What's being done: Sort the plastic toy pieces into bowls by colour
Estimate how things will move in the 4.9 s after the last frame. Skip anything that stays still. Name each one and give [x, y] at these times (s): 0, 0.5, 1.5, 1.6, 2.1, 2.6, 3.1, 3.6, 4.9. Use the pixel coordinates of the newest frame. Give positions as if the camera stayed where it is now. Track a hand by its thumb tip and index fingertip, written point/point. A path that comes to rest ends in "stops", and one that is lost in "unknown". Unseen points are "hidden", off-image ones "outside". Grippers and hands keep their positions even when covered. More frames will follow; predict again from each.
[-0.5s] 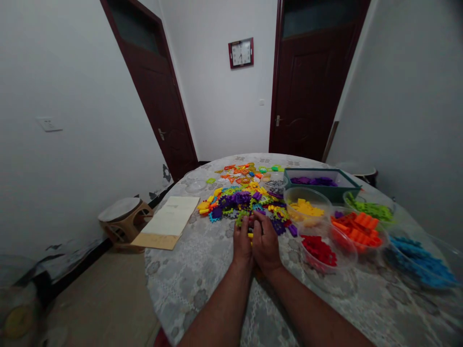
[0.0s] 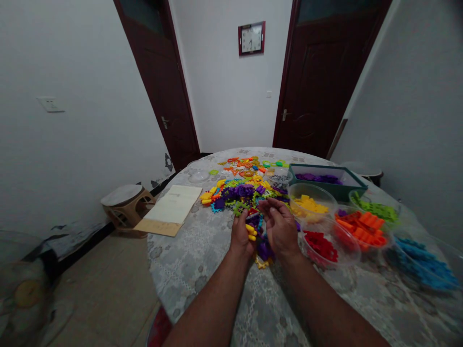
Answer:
handful of mixed toy pieces: [254, 226] [254, 228] [255, 229] [256, 229] [256, 230] [257, 233] [257, 236] [257, 236] [256, 229]
green flat gear piece: hidden hidden hidden hidden hidden hidden [253, 207] [262, 206] [353, 219]
left hand: [247, 209]/[246, 212] [250, 210]/[250, 212] [254, 213]/[257, 216] [254, 213]/[259, 215] [255, 214]/[257, 216] [257, 215]/[258, 217] [260, 217]/[260, 218] [261, 220]/[260, 216] [256, 214]/[257, 216]
right hand: [271, 207]/[270, 202] [265, 222]/[258, 211] [277, 215]/[275, 212] [275, 218]/[273, 212] [288, 204]/[287, 203] unknown

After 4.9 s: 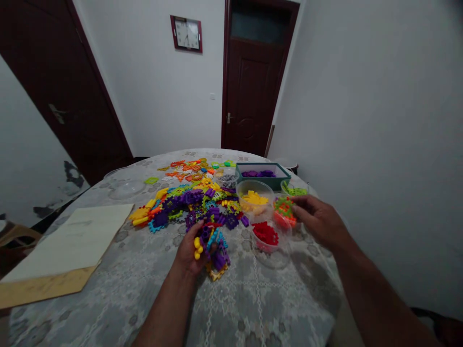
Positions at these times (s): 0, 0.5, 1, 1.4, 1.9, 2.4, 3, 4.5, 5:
purple flat gear piece: hidden hidden hidden [212, 222] [226, 219] [250, 207] hidden hidden hidden
red toy piece: [213, 225] [215, 227] [216, 230] [217, 234] [216, 231] [215, 229] [215, 227] hidden hidden
blue flat gear piece: [213, 237] [215, 239] [217, 244] [219, 247] [217, 245] stops
left hand: [206, 223]/[207, 225] [209, 225]/[211, 226] [211, 227]/[216, 224] [213, 230]/[216, 229] [213, 227]/[216, 224] unknown
right hand: [293, 207]/[290, 201] [315, 184]/[309, 180] [237, 231]/[224, 223] [219, 222]/[210, 215] [232, 210]/[225, 206] [258, 203]/[250, 202] [244, 202]/[238, 198] [223, 250]/[216, 236] [225, 241]/[219, 235]

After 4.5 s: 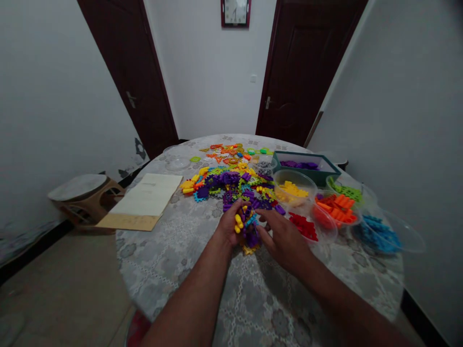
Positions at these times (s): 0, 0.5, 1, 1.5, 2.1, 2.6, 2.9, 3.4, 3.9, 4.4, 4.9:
blue flat gear piece: [251, 220] [251, 221] [258, 220] [263, 218] [269, 214] [270, 214] [296, 199] [394, 210] hidden hidden hidden
right hand: [260, 228]/[253, 214] [262, 221]/[256, 214] [266, 218]/[265, 215] [274, 218]/[274, 212] [282, 218]/[280, 217] [281, 226]/[279, 223] [309, 212]/[312, 205] [411, 216]/[403, 210] [316, 223]/[307, 220] [264, 231]/[257, 214] [259, 230]/[253, 218]

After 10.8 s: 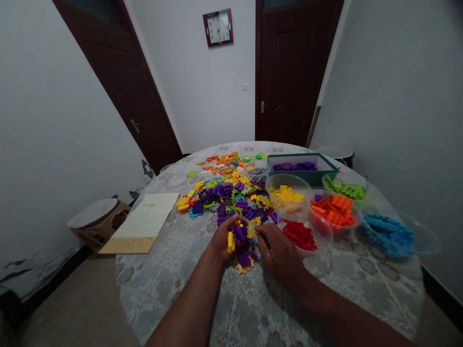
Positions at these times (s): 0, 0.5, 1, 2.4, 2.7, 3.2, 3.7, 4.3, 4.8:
handful of mixed toy pieces: [237, 236] [236, 236] [237, 237] [237, 244] [236, 245] [236, 250] [233, 241] [234, 243] [237, 248]
yellow flat gear piece: [253, 228] [290, 186] hidden hidden hidden hidden hidden hidden hidden
purple ridged block: [240, 233] [239, 234] [240, 234] [247, 231] [247, 230] [251, 230] [259, 223] hidden hidden
left hand: [240, 215]/[244, 222] [239, 216]/[243, 221] [240, 216]/[243, 222] [243, 225]/[244, 228] [244, 229]/[247, 228] [247, 234]/[252, 231] [240, 221]/[240, 220] [242, 222]/[244, 222] [248, 228]/[250, 231]
right hand: [262, 237]/[254, 233] [296, 203]/[289, 189] [289, 227]/[274, 216] [252, 243]/[248, 236] [255, 241]/[251, 234] [259, 239]/[253, 232] [266, 228]/[262, 225] [270, 196]/[264, 191] [260, 225]/[255, 220]

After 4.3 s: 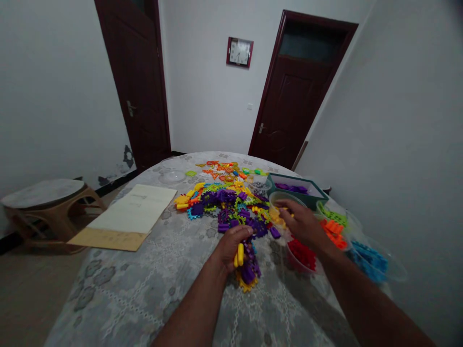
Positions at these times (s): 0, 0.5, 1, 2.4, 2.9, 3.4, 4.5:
handful of mixed toy pieces: [242, 252] [245, 257] [240, 245] [241, 244] [241, 251] [239, 253] [289, 211]
yellow ridged block: hidden hidden [244, 234] [245, 231] [247, 236] [288, 207] hidden
left hand: [254, 230]/[251, 232] [260, 237]/[258, 241] [244, 221]/[247, 226] [244, 223]/[246, 223] [247, 224]/[252, 227] [232, 216]/[250, 224] [225, 213]/[242, 221]
right hand: [282, 210]/[276, 204] [273, 235]/[267, 230] [299, 188]/[298, 179] [309, 185]/[306, 179] [252, 238]/[245, 232] [286, 205]/[283, 197] [298, 222]/[296, 213]

